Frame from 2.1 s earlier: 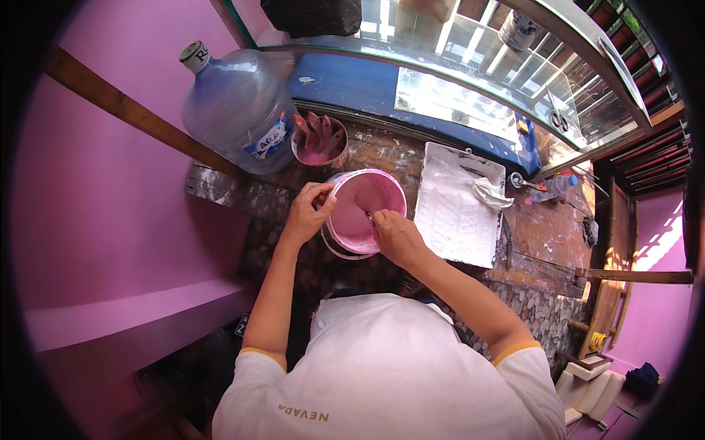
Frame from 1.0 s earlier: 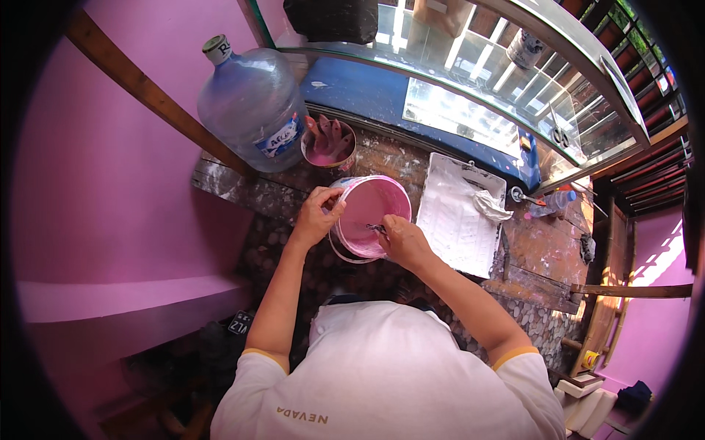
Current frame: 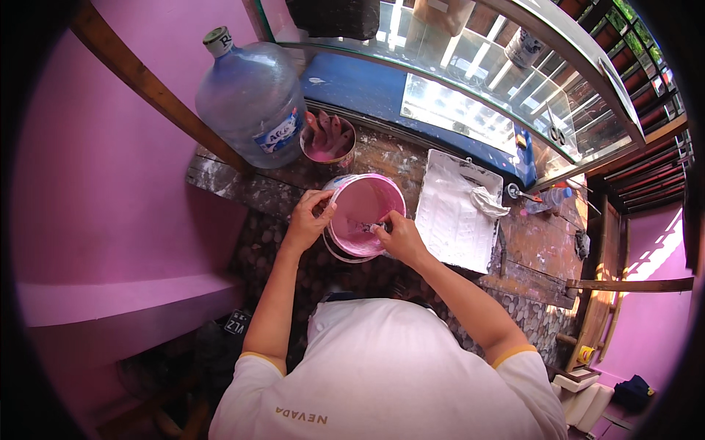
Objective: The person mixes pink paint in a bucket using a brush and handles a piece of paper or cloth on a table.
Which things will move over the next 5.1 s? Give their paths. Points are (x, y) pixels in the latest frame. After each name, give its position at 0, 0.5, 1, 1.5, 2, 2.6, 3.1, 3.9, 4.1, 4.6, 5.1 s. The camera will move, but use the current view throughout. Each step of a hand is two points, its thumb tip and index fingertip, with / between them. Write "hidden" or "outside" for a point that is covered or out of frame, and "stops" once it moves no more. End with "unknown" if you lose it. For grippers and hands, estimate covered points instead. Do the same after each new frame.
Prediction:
paint-stained dark-handled brush: (369, 228) (385, 209) (369, 225) (384, 213) (372, 227) (378, 225) (383, 198) (379, 215) (389, 208) (376, 225) (384, 223)
left hand: (336, 206)/(334, 192) (342, 209)/(341, 194) (340, 208)/(338, 193) (345, 208)/(344, 193) (342, 207)/(340, 192) (344, 207)/(342, 193) (345, 208)/(343, 193) (341, 210)/(338, 197) (344, 211)/(342, 196) (346, 211)/(344, 196) (351, 211)/(349, 197)
right hand: (377, 228)/(386, 225) (392, 217)/(395, 210) (373, 223)/(382, 220) (393, 221)/(394, 216) (378, 227)/(387, 224) (386, 230)/(391, 224) (396, 212)/(394, 207) (390, 220)/(397, 214) (394, 213)/(399, 207) (387, 226)/(389, 223) (394, 231)/(392, 227)

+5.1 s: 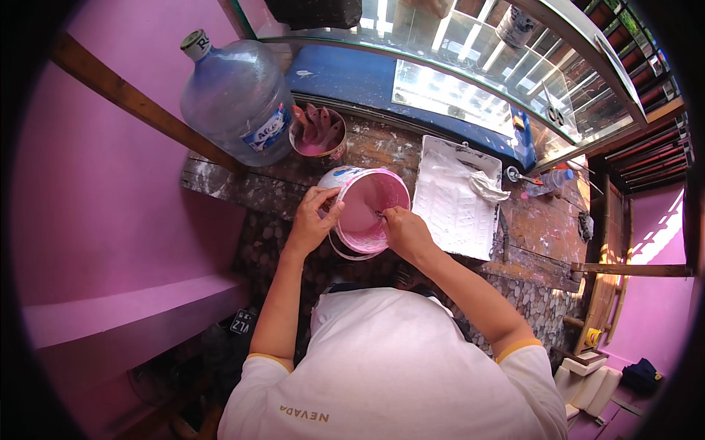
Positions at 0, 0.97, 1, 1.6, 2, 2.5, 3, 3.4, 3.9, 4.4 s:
paint-stained dark-handled brush: (380, 214) (376, 189) (376, 187) (373, 224) (371, 217) (380, 210) (378, 216) (365, 228) (382, 204) (379, 204)
right hand: (390, 222)/(389, 218) (390, 201)/(387, 197) (389, 200)/(386, 196) (383, 224)/(384, 221) (385, 219)/(385, 217) (392, 212)/(393, 210) (379, 224)/(387, 221) (365, 227)/(380, 232) (382, 207)/(394, 212) (379, 209)/(392, 216)

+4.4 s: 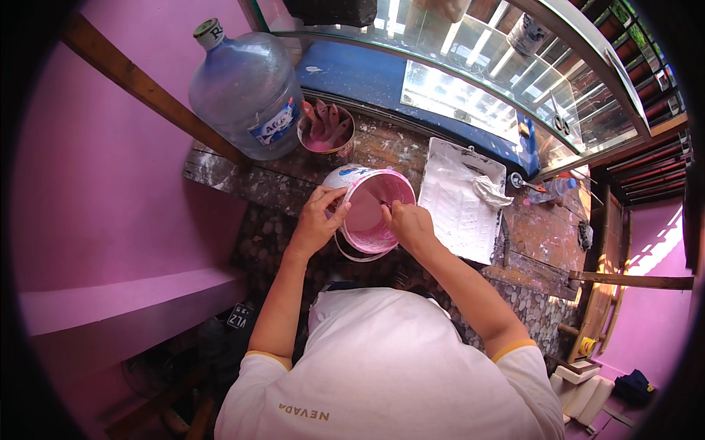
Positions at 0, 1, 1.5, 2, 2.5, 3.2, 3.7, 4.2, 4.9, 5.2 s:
paint-stained dark-handled brush: (384, 203) (386, 212) (372, 185) (379, 213) (373, 191) (381, 222) (378, 192) (384, 212) (369, 223) (383, 210)
right hand: (384, 208)/(397, 215) (382, 213)/(394, 219) (371, 194)/(381, 191) (378, 218)/(390, 225) (372, 199)/(383, 203) (382, 223)/(391, 224) (380, 199)/(389, 200) (382, 212)/(394, 219) (368, 222)/(378, 222) (384, 213)/(393, 214)

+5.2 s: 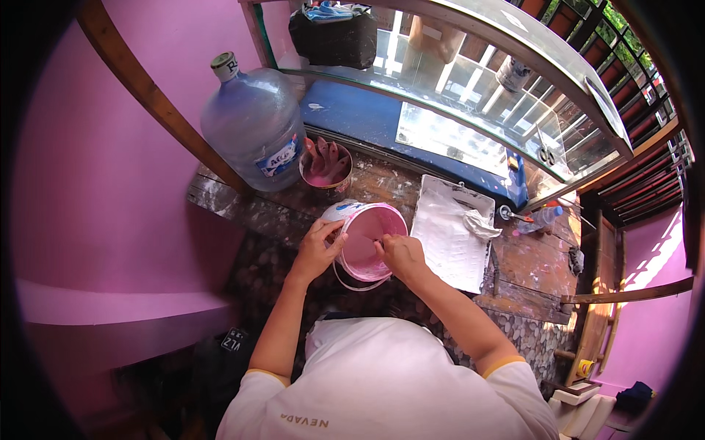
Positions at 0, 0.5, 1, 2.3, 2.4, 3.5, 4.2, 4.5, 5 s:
white bucket of pink paint: (368, 240) (366, 240) (363, 239) (358, 236) (356, 232) (347, 225) stops
paint-stained dark-handled brush: (377, 242) (372, 227) (357, 253) (364, 236) (367, 229) (360, 197) stops
left hand: (347, 236)/(344, 222) (345, 236)/(343, 221) (336, 235)/(334, 220) (330, 226)/(330, 214) (328, 220)/(327, 209) (319, 215)/(319, 207) (310, 216)/(310, 208) (305, 205)/(303, 197) (467, 233)/(468, 227)
right hand: (378, 245)/(386, 246) (375, 235)/(383, 234) (358, 250)/(368, 258) (374, 230)/(381, 241) (378, 223)/(387, 232) (358, 203)/(372, 192) (414, 223)/(416, 213) (465, 242)/(465, 245) (492, 280)/(492, 281)

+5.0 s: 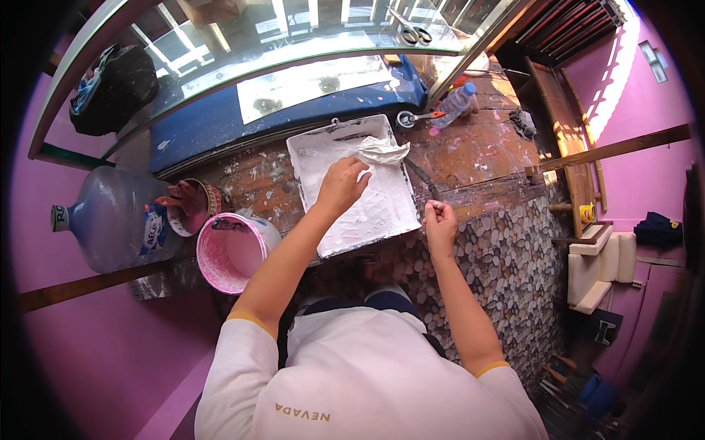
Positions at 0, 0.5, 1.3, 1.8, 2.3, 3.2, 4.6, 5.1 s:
plastic bag of white paint: (381, 152) (389, 151) (385, 152) (368, 185) (312, 193) (253, 255) (262, 244) (265, 242)
left hand: (368, 175)/(366, 167) (384, 159)/(383, 154) (381, 145)/(380, 137) (364, 178)/(365, 169) (281, 204)/(281, 192) (273, 244)/(281, 227) (281, 227)/(281, 218) (290, 220)/(288, 215)
right hand: (429, 205)/(430, 204) (463, 255)/(464, 254) (434, 208)/(435, 205) (376, 178)/(370, 175) (347, 167)/(345, 158) (230, 251)/(232, 242) (267, 260)/(258, 219) (267, 253)/(262, 221)

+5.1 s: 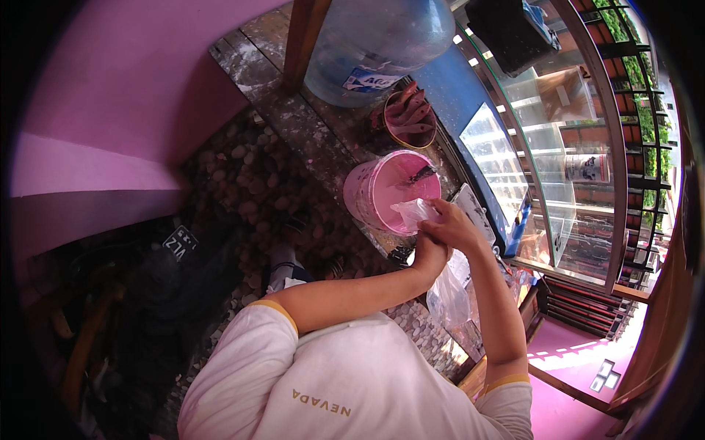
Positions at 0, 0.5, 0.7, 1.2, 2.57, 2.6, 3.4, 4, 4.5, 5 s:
left hand: (449, 230)/(445, 224) (449, 232)/(447, 227) (451, 231)/(448, 224) (450, 230)/(444, 221) (449, 227)/(444, 228) (449, 227)/(444, 228) (450, 232)/(442, 222) (451, 236)/(444, 226) (442, 238)/(427, 217) (435, 238)/(424, 211)
right hand: (421, 225)/(429, 202) (426, 221)/(430, 207) (428, 220)/(430, 208) (427, 219)/(428, 212) (422, 204)/(425, 206) (422, 205)/(424, 206) (418, 211)/(424, 203) stops

